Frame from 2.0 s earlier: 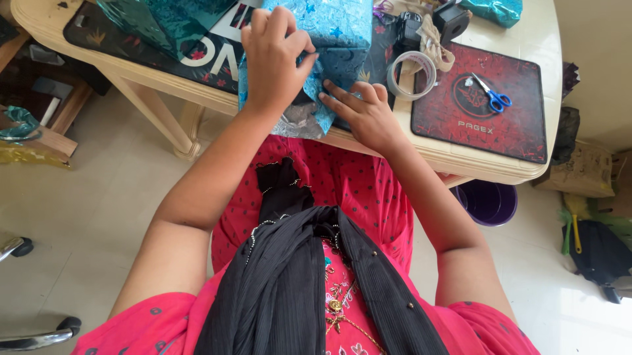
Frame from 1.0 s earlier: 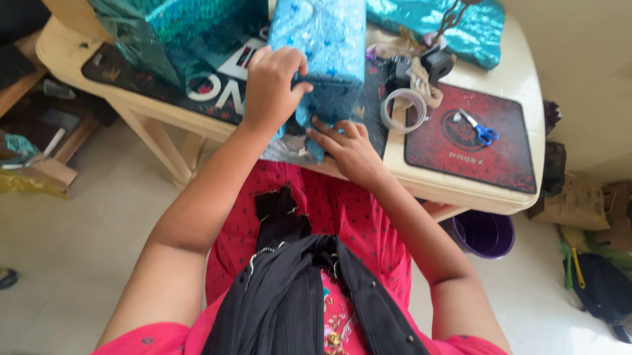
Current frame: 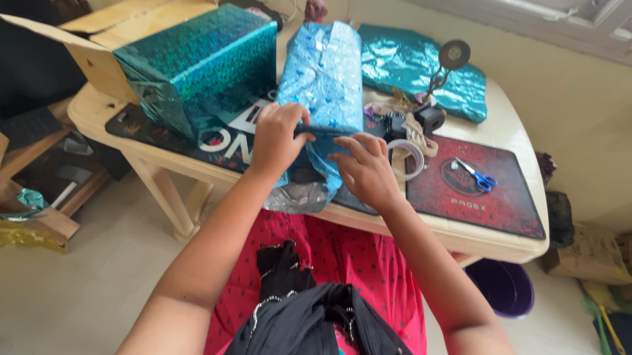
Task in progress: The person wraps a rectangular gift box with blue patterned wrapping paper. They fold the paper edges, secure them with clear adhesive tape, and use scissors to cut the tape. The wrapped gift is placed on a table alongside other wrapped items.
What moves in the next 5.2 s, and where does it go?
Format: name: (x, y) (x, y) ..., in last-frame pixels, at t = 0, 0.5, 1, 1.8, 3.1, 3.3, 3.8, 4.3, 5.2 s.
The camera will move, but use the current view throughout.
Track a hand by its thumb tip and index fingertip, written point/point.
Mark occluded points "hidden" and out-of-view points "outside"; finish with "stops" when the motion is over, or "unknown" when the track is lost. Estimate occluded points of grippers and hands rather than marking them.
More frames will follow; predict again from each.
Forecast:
gift box in light blue patterned wrapping paper: (321, 97) (324, 88) (324, 87) (322, 82) (314, 92) (313, 93) (315, 88) stops
left hand: (315, 136)/(305, 122) (317, 114)/(313, 101) (314, 110)/(314, 99) (292, 108)/(275, 84) (280, 120)/(249, 103) (273, 119)/(253, 96) (270, 130)/(250, 108) (275, 139)/(271, 122) (288, 168)/(296, 156)
right hand: (342, 166)/(332, 156) (332, 132)/(334, 115) (329, 115)/(333, 103) (331, 116)/(337, 115) (314, 125)/(285, 119) (315, 125)/(283, 118) (314, 124)/(283, 118) (314, 127)/(286, 120) (310, 130)/(315, 118)

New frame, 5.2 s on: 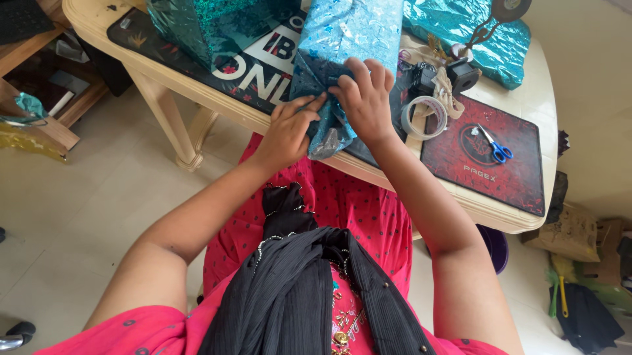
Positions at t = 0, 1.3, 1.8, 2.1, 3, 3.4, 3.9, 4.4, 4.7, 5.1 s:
gift box in light blue patterned wrapping paper: (350, 47) (346, 57) (347, 54) (348, 55) (350, 53) (345, 69) (346, 60) (343, 50) (343, 41) (347, 28)
left hand: (305, 129)/(315, 118) (308, 106)/(312, 109) (310, 104)/(310, 107) (311, 107)/(312, 106) (298, 141)/(303, 110) (316, 137)/(308, 112) (306, 115)/(310, 113) (311, 105)/(308, 98) (311, 101)/(307, 93) (309, 92)/(305, 88)
right hand: (333, 90)/(342, 77) (347, 93)/(342, 82) (346, 92)/(340, 82) (347, 94)/(341, 83) (348, 95)/(342, 85) (348, 95)/(340, 86) (347, 96)/(338, 85) (340, 110)/(350, 99) (336, 129)/(357, 102) (343, 123)/(355, 97)

